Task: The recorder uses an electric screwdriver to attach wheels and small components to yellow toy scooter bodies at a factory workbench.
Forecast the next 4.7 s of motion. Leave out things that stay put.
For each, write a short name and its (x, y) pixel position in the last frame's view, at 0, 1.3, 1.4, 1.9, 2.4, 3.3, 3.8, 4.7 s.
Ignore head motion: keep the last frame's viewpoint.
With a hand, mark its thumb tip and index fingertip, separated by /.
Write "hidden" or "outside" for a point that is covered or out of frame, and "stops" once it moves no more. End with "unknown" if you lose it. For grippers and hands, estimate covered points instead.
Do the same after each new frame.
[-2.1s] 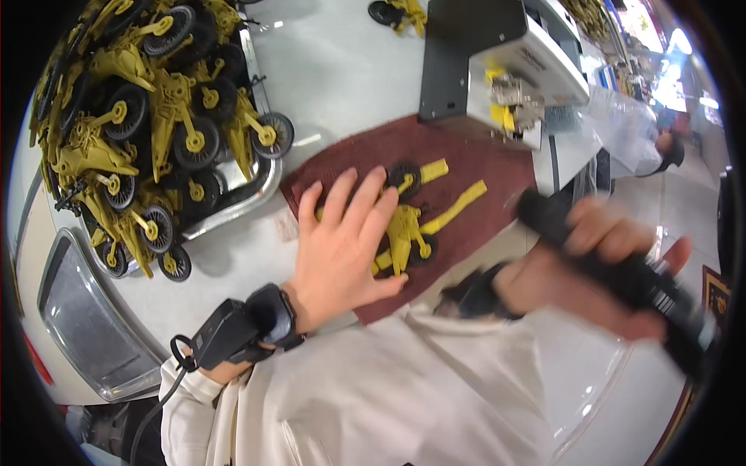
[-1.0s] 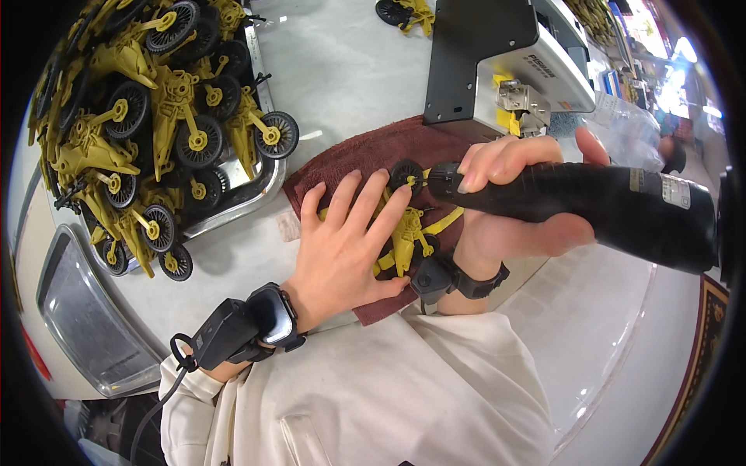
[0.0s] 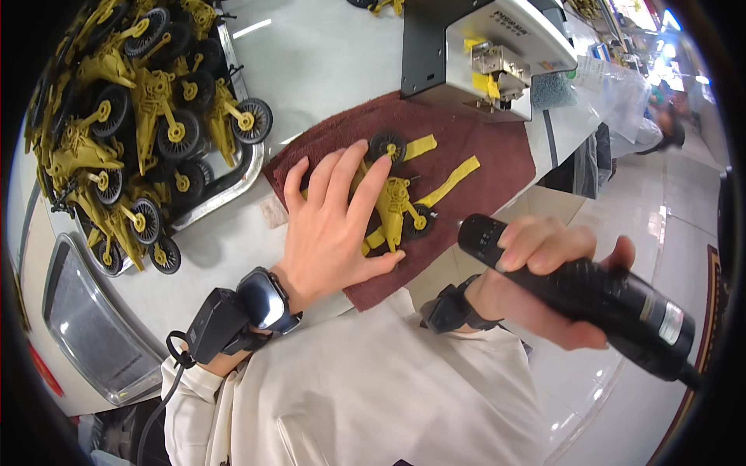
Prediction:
black electric screwdriver: (579, 289) (613, 248) (625, 171) (552, 325) (521, 304) (562, 188) (561, 208) (642, 118)
yellow toy motorbike: (388, 200) (385, 196) (383, 196) (385, 196) (386, 196) (91, 337) (91, 341) (91, 348)
left hand: (387, 251)/(386, 162) (384, 248)/(383, 157) (381, 248)/(382, 157) (384, 245)/(382, 153) (385, 241)/(382, 152) (105, 346)/(68, 343) unknown
right hand: (592, 369)/(642, 238) (639, 346)/(681, 212) (697, 269)/(690, 145) (560, 403)/(639, 269) (504, 345)/(541, 242) (544, 162)/(587, 128) (544, 183)/(581, 145) (686, 141)/(640, 53)

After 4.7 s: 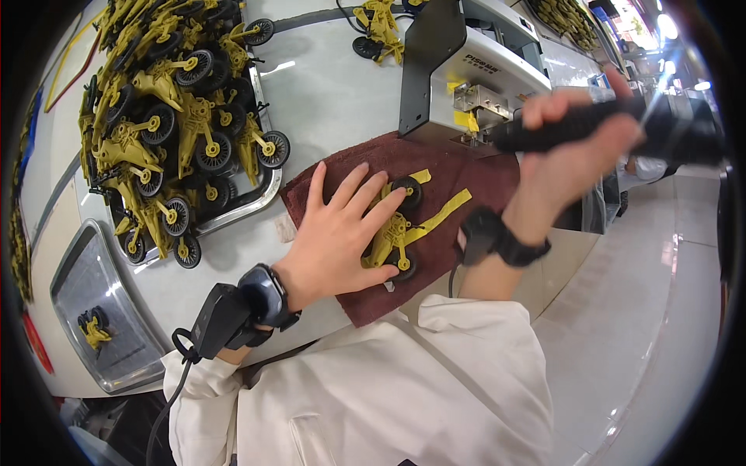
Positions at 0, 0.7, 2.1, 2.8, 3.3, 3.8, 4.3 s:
black electric screwdriver: (606, 126) (531, 248) (495, 229) (549, 177) (590, 150) (598, 144) (547, 207)
left hand: (390, 267)/(401, 193) (390, 279)/(390, 197) (385, 271)/(383, 193) (387, 267)/(390, 185) (384, 272)/(389, 190) unknown
right hand: (645, 131)/(604, 67) (572, 333)/(570, 165) (538, 315)/(508, 143) (592, 201)/(565, 118) (656, 171)/(616, 99) (679, 174)/(642, 102) (612, 304)/(594, 118)

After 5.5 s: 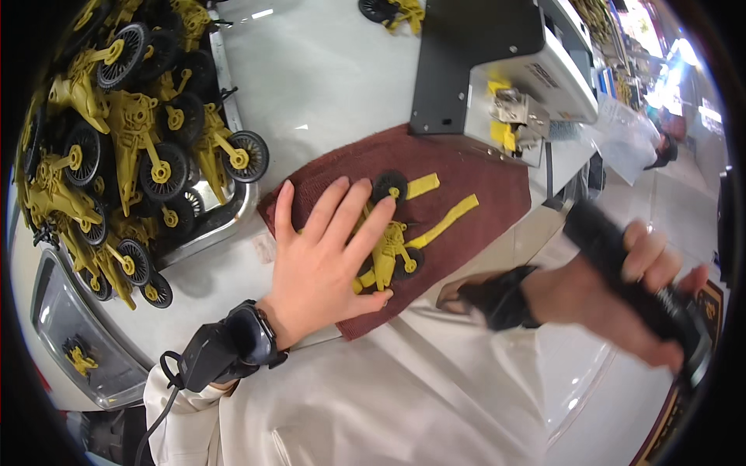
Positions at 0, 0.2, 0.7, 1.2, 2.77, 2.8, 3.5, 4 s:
black electric screwdriver: (639, 285) (637, 196) (551, 350) (553, 319) (521, 389) (518, 385) (587, 295) (587, 310)
yellow toy motorbike: (386, 241) (392, 243) (381, 222) (382, 225) (377, 233) (373, 238) (69, 364) (69, 364)
left hand: (378, 288)/(389, 204) (383, 292)/(398, 209) (371, 267)/(384, 181) (372, 270)/(386, 183) (376, 269)/(381, 179) (379, 270)/(384, 180) unknown
right hand: (654, 389)/(697, 272) (703, 262)/(682, 156) (557, 416)/(610, 306) (537, 382)/(592, 266) (440, 411)/(521, 333) (441, 405)/(516, 330) (614, 324)/(617, 262) (616, 345)/(627, 272)

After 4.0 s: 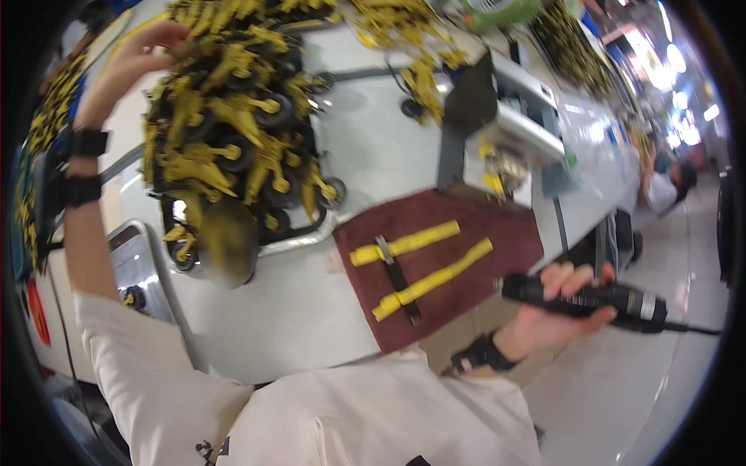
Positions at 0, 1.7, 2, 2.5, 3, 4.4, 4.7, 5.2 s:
black electric screwdriver: (583, 299) (555, 280) (531, 252) (589, 228) (524, 269) (526, 203) (513, 195) (585, 249)
yellow toy motorbike: (192, 52) (417, 260) (418, 260) (419, 262) (415, 259) (420, 263) stops
left hand: (168, 64)/(184, 30) (423, 295)/(412, 228) (423, 298)/(414, 227) (412, 302)/(418, 231) (414, 299)/(415, 228) (414, 299)/(421, 229) stops
right hand: (618, 321)/(611, 260) (591, 326)/(584, 210) (549, 298)/(539, 198) (649, 272)/(635, 185) (566, 333)/(560, 195) (550, 218)/(525, 149) (517, 207)/(503, 144) (632, 334)/(635, 202)

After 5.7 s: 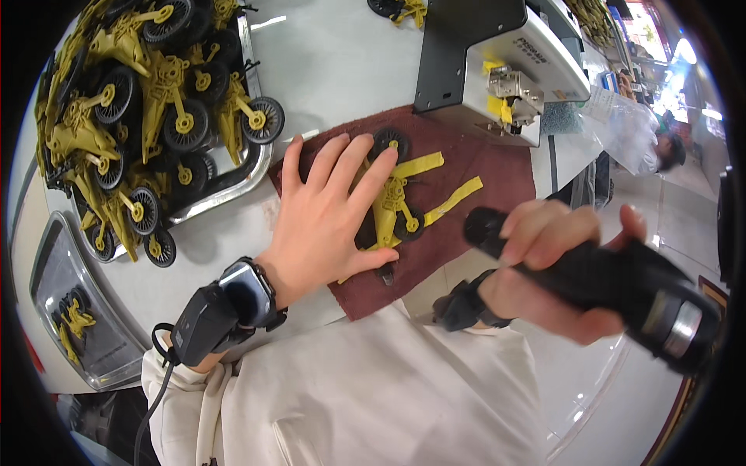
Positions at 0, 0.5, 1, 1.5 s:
black electric screwdriver: (594, 280) (557, 279) (644, 195) (556, 350)
right hand: (609, 362)/(643, 204) (502, 304)/(564, 212) (713, 248)/(700, 159) (544, 420)/(621, 262)

